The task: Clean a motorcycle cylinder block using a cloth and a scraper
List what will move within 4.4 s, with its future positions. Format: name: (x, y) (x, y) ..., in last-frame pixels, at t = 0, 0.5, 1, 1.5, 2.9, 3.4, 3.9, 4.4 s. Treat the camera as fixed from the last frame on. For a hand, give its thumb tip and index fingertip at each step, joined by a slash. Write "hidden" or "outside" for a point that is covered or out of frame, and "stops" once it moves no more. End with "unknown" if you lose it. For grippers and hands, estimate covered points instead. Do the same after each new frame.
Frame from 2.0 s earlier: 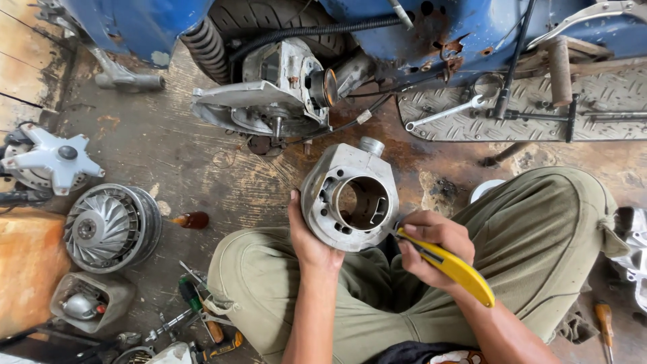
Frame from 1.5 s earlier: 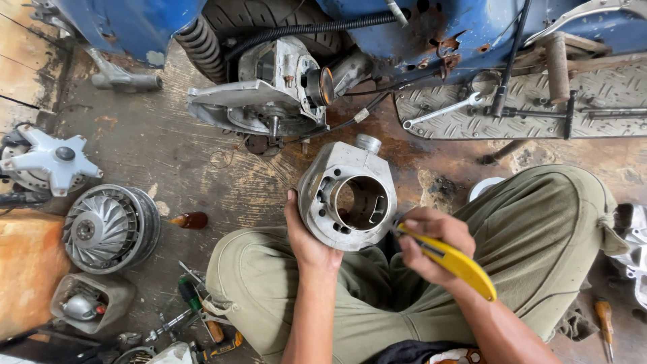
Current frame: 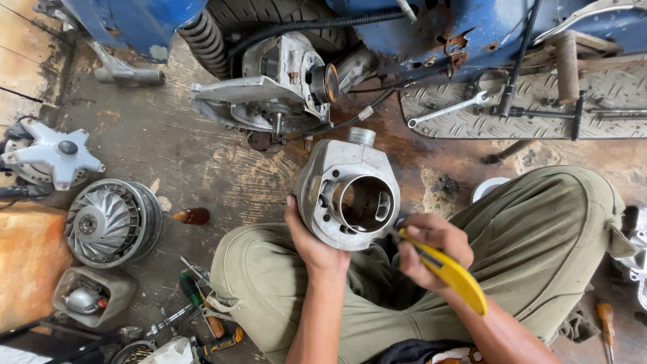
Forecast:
yellow utility knife: (447, 268) (441, 276) (441, 278) (436, 280) (426, 282) (431, 274) (426, 276) (432, 273)
left hand: (288, 196)/(306, 177) (282, 197)/(301, 177) (282, 198)/(304, 181) (274, 187)/(305, 179) (281, 197)/(304, 178) stops
right hand: (402, 245)/(409, 236) (392, 248)/(400, 241) (398, 247)/(404, 240) (392, 251)/(399, 243) (381, 255)/(387, 244) (386, 244)/(390, 233) stops

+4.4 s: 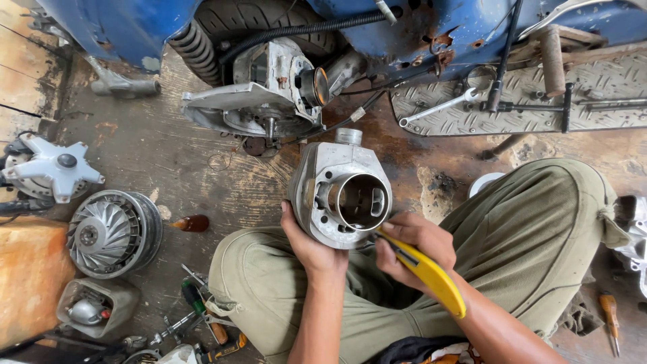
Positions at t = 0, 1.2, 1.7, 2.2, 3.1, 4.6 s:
yellow utility knife: (427, 271) (428, 276) (421, 284) (411, 289) (438, 271) (449, 266)
left hand: (280, 201)/(298, 180) (285, 210)/(310, 180) (280, 212)/(305, 181) (275, 220)/(298, 185) (263, 202)/(295, 191) (270, 190)/(303, 191)
right hand: (377, 242)/(383, 230) (385, 246)/(396, 238) (379, 254)/(394, 250) (373, 255)/(388, 251) (392, 245)/(396, 234) (400, 245)/(402, 235)

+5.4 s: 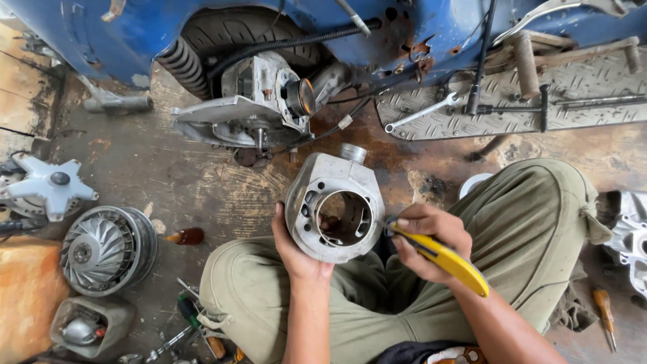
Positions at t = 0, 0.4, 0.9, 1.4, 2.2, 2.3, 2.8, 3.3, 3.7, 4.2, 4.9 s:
silver metal cylinder block: (335, 205) (336, 206) (336, 204) (332, 201) (325, 199) (322, 197) (335, 198) (341, 203) (345, 207) (342, 206) (348, 206)
yellow utility knife: (445, 257) (446, 250) (436, 270) (433, 272) (391, 266) (415, 252) (438, 226) (428, 204) (409, 219) (404, 223) (413, 207)
left hand: (267, 192)/(300, 194) (271, 191)/(303, 194) (268, 191)/(301, 192) (272, 203)/(293, 189) (270, 213)/(293, 185) (268, 212)/(291, 184) (276, 217)/(302, 184) (273, 193)/(311, 195) (286, 199)/(306, 184) (276, 182)/(310, 193) (290, 185)/(316, 183)
right hand: (397, 237)/(400, 228) (400, 234)/(401, 225) (387, 251)/(388, 243) (385, 257)/(386, 246) (371, 230)/(363, 221) (410, 226)/(390, 195) (410, 219)/(393, 182) (409, 204)/(389, 182) (362, 248)/(363, 215) (366, 252)/(364, 200) (368, 232)/(371, 183)

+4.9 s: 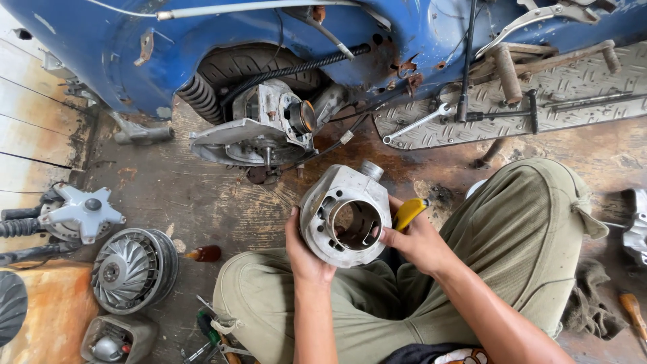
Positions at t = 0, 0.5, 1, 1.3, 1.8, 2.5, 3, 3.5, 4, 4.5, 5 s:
silver metal cylinder block: (346, 214) (353, 205) (333, 213) (337, 215) (339, 216) (339, 216) (341, 216) (342, 217) (333, 213) stops
yellow utility knife: (408, 212) (432, 211) (469, 215) (445, 218) (441, 218) (442, 224) (439, 221) (440, 221) (450, 229) (424, 251) (431, 248)
left hand: (291, 198)/(315, 195) (295, 220)/(312, 195) (255, 216)/(300, 215) (269, 211)/(302, 207) (280, 214)/(302, 201) (282, 214)/(302, 203) (284, 208)/(304, 200) (283, 209)/(304, 200) (275, 217)/(293, 202) (275, 225)/(288, 208) (270, 221)/(290, 215)
right hand: (366, 238)/(369, 193) (403, 197)/(384, 202) (449, 198)/(435, 198) (401, 227)/(406, 206) (397, 225)/(398, 214) (391, 233)/(394, 221) (391, 232)/(393, 220) (394, 230)/(396, 216) (401, 220)/(406, 210) (377, 229)/(386, 221) (387, 225)/(396, 219)

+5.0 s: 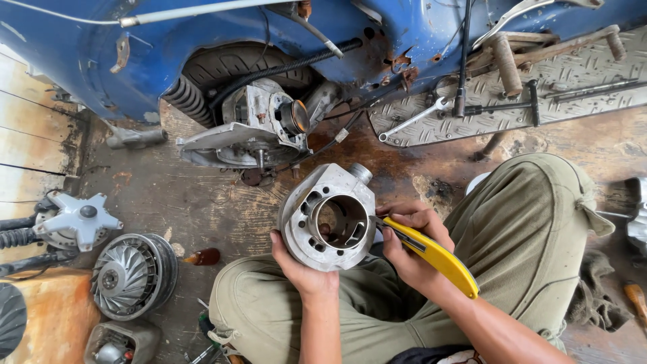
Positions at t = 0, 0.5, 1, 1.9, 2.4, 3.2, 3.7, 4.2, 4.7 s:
silver metal cylinder block: (328, 216) (328, 216) (329, 216) (330, 217) (332, 218) (334, 218) (334, 218) (331, 222) (350, 216)
yellow utility knife: (433, 253) (430, 259) (425, 263) (442, 241) (444, 229) (444, 225) (442, 226) (479, 226) (447, 221)
left hand: (265, 226)/(286, 219) (267, 224)/(287, 215) (266, 222)/(288, 216) (265, 220)/(290, 213) (267, 219)/(293, 212) (268, 218)/(296, 212) (270, 217)/(296, 211) (278, 222)/(296, 221) (296, 221)/(303, 215)
right hand: (386, 228)/(395, 222) (383, 232)/(393, 226) (379, 235)/(389, 226) (388, 232)/(392, 220) (389, 230)/(392, 219) (393, 229)/(392, 220) (391, 228)/(390, 218) (438, 202)/(435, 182) (424, 185)/(423, 159)

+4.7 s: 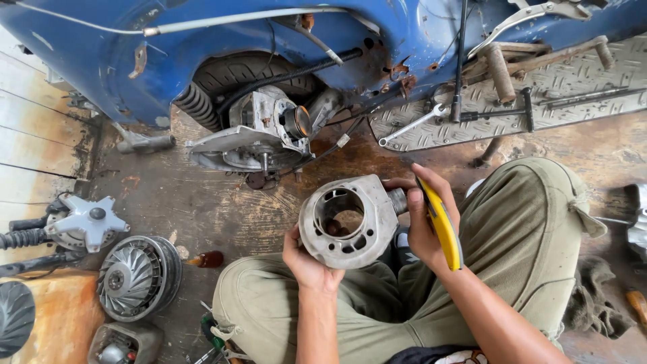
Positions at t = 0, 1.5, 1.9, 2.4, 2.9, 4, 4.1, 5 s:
silver metal cylinder block: (350, 220) (337, 221) (339, 223) (339, 226) (332, 226) (324, 233) stops
yellow utility knife: (442, 223) (414, 267) (422, 267) (442, 253) (441, 235) (400, 237) stops
left hand: (297, 225)/(305, 220) (282, 235)/(306, 207) (281, 233)/(305, 207) (278, 233)/(299, 213) (270, 235)/(285, 217) (256, 234)/(291, 233) (255, 235)/(289, 232) (256, 231)/(289, 227)
right hand: (419, 189)/(418, 164) (366, 257)/(370, 241) (374, 255)/(377, 238) (394, 233)/(399, 224) (389, 234)/(396, 224) (356, 254)/(384, 212) (359, 243)/(382, 209) (364, 240)/(385, 208)

